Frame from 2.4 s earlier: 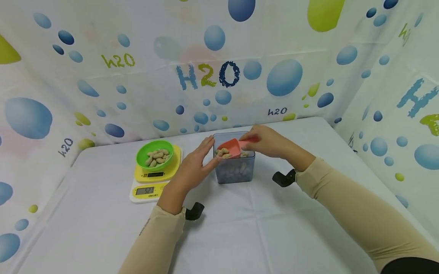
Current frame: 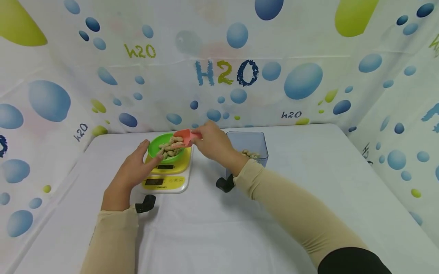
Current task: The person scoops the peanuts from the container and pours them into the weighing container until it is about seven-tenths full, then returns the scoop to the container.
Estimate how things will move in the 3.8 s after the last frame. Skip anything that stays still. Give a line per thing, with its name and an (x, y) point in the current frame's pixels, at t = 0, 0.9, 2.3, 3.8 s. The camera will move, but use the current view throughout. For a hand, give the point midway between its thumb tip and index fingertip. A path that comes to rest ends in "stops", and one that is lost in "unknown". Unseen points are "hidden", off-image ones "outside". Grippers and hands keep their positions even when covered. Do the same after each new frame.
red plastic scoop: (183, 138) (187, 135) (240, 146) (239, 147)
left hand: (151, 147) (151, 147) (224, 145) (226, 144)
right hand: (186, 138) (189, 132) (243, 142) (241, 148)

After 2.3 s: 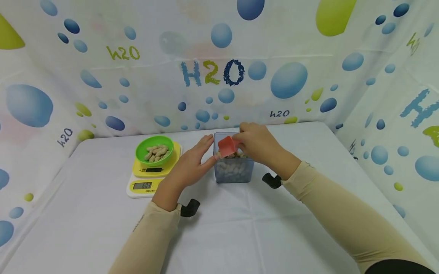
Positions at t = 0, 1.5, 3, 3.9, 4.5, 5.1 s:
red plastic scoop: (227, 146) (226, 147) (229, 152) (241, 143) (203, 130) (168, 139)
scoopful of peanuts: hidden hidden hidden (229, 146) (191, 132) (158, 143)
left hand: (212, 146) (214, 145) (213, 147) (212, 145) (154, 141) unknown
right hand: (230, 143) (228, 149) (231, 151) (247, 140) (211, 127) (172, 138)

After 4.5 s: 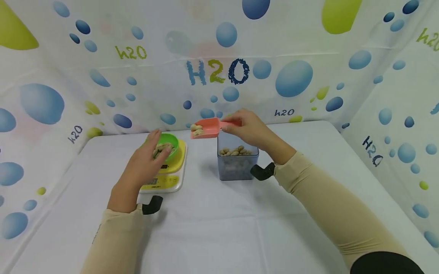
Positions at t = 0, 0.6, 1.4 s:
red plastic scoop: (209, 128) (175, 137) (175, 136)
scoopful of peanuts: (197, 130) (164, 140) hidden
right hand: (216, 126) (178, 135) (177, 132)

